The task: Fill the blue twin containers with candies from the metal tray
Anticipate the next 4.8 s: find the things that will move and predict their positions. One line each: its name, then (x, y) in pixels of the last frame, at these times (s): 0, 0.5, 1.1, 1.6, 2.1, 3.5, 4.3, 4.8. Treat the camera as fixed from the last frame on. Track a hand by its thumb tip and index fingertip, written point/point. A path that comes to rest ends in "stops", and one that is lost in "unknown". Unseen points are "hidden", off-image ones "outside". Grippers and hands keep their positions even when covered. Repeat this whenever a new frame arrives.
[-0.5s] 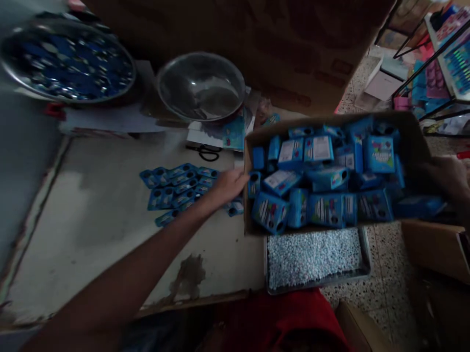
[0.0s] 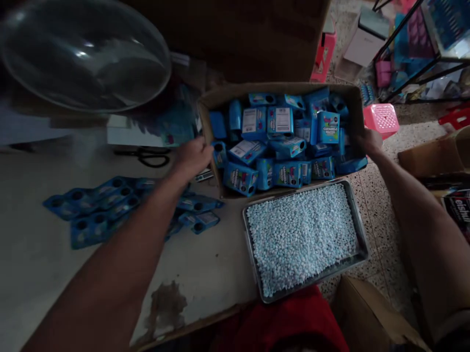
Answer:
cardboard box of blue containers: (283, 140) (280, 151) (287, 148) stops
blue candy container: (240, 179) (240, 179) (240, 179) (240, 179) (239, 181) (297, 236) (293, 235) (274, 237)
left hand: (211, 145)/(208, 151) (212, 160)/(210, 164) (263, 235)/(262, 229) (309, 228)/(306, 219) (248, 198)/(252, 178) (294, 243)/(302, 235) (292, 243)/(296, 235) (279, 248)/(278, 235)

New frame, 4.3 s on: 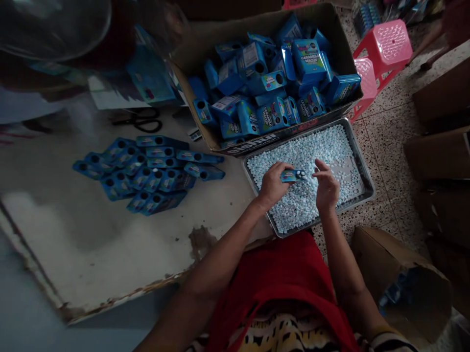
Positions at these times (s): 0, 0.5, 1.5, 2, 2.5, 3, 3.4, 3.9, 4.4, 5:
blue candy container: (292, 176) (275, 180) (287, 182) (281, 182) (268, 185) (277, 185) (280, 182) (248, 188) (169, 203) (181, 204)
blue candy container: (273, 116) (273, 116) (273, 116) (273, 116) (273, 116) (273, 116) (273, 116) (273, 116) (274, 114) (280, 149)
left hand: (291, 180)/(292, 171) (279, 186)/(276, 174) (280, 185)/(285, 178) (280, 187)/(281, 177) (273, 190)/(267, 180) (280, 193)/(277, 180) (279, 191)/(277, 178) (251, 193)/(243, 184) (184, 198)/(163, 203) (273, 155)/(266, 142)
right hand: (322, 178)/(310, 179) (309, 166)/(312, 160) (318, 167)/(305, 178) (321, 180)/(320, 181) (301, 155)/(305, 147) (314, 165)/(309, 173) (313, 158)/(311, 172) (317, 165)/(318, 166) (274, 117)/(284, 112) (313, 156)/(316, 151)

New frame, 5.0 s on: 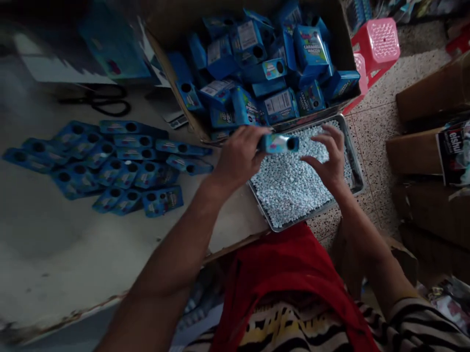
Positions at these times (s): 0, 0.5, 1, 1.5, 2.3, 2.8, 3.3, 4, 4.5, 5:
blue candy container: (279, 144) (259, 174) (268, 173) (276, 177) (280, 172) (274, 179) (263, 179) (274, 177) (270, 174) (264, 177)
left hand: (274, 151)/(266, 136) (260, 177)/(254, 167) (266, 177)/(269, 167) (277, 181)/(279, 170) (281, 178)/(281, 167) (276, 183)/(274, 174) (263, 183)/(265, 174) (274, 183)/(276, 172) (273, 178)/(272, 167) (268, 183)/(267, 173)
right hand: (313, 152)/(315, 147) (302, 170)/(315, 167) unknown

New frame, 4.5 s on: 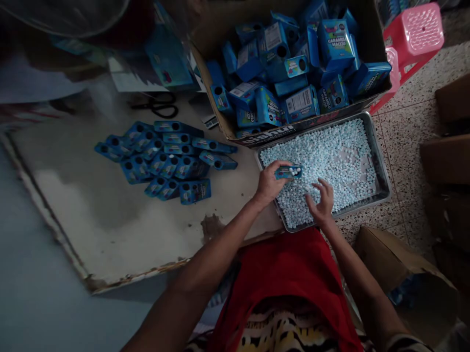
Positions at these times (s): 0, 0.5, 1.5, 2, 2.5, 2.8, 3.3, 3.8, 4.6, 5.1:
blue candy container: (288, 172) (281, 175) (290, 180) (217, 195) (217, 189) stops
blue candy container: (300, 104) (300, 104) (300, 104) (300, 104) (295, 175) (272, 177) (295, 164) (295, 175) (302, 172) (301, 168)
left hand: (290, 177)/(290, 166) (285, 181)/(285, 171) (295, 185)/(291, 175) (225, 194)/(213, 191) (286, 205)/(275, 187) (282, 182)/(271, 172) (304, 167)/(294, 161) (298, 177)/(301, 166) (302, 176)/(305, 165) (308, 169)/(299, 162)
right hand: (308, 193)/(309, 182) (327, 163)/(324, 165) (321, 167)/(322, 168) (308, 97)/(323, 101) (294, 177)/(303, 163) (326, 155)/(317, 155) (314, 152)/(313, 154) (339, 141)/(327, 157) (344, 158)/(323, 168) (316, 171)/(320, 167)

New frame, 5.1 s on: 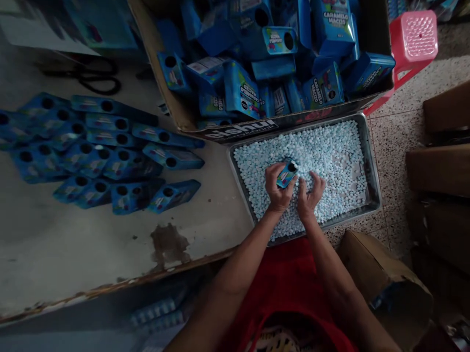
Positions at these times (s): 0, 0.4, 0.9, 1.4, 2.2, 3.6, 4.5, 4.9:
blue candy container: (286, 174) (280, 177) (283, 182) (279, 181) (256, 185) (215, 185) (201, 185) (201, 185)
blue candy container: (242, 92) (242, 92) (242, 92) (242, 92) (242, 92) (242, 92) (263, 186) (289, 177)
left hand: (293, 175)/(284, 167) (285, 181)/(286, 169) (286, 186)/(290, 174) (275, 185)/(280, 173) (266, 192)/(258, 178) (219, 186)/(211, 177) (271, 188)/(262, 180) (300, 179)/(293, 169)
right hand: (303, 179)/(308, 173) (345, 165)/(327, 170) (358, 163)/(324, 166) (343, 176)/(329, 178) (298, 160)/(298, 165) (246, 94)/(267, 94) (326, 185)/(325, 178) (329, 174)/(321, 173)

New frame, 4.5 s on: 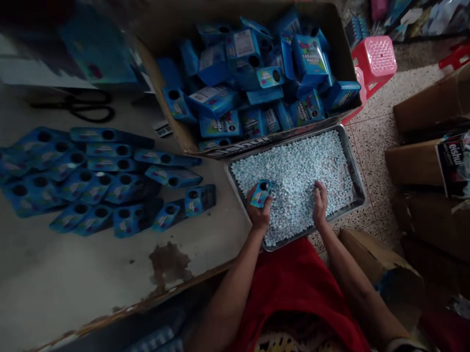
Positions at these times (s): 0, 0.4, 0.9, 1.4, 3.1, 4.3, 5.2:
blue candy container: (261, 194) (284, 183) (279, 187) (280, 187) (263, 195) (263, 197) (249, 198)
left hand: (269, 194)/(259, 188) (294, 184)/(287, 175) (284, 191)/(288, 179) (283, 192)/(287, 179) (267, 201)/(265, 190) (268, 202)/(264, 190) (256, 203)/(250, 192)
right hand: (318, 186)/(316, 181) (319, 177)/(313, 177) (331, 162)/(316, 167) (339, 156)/(318, 166) unknown

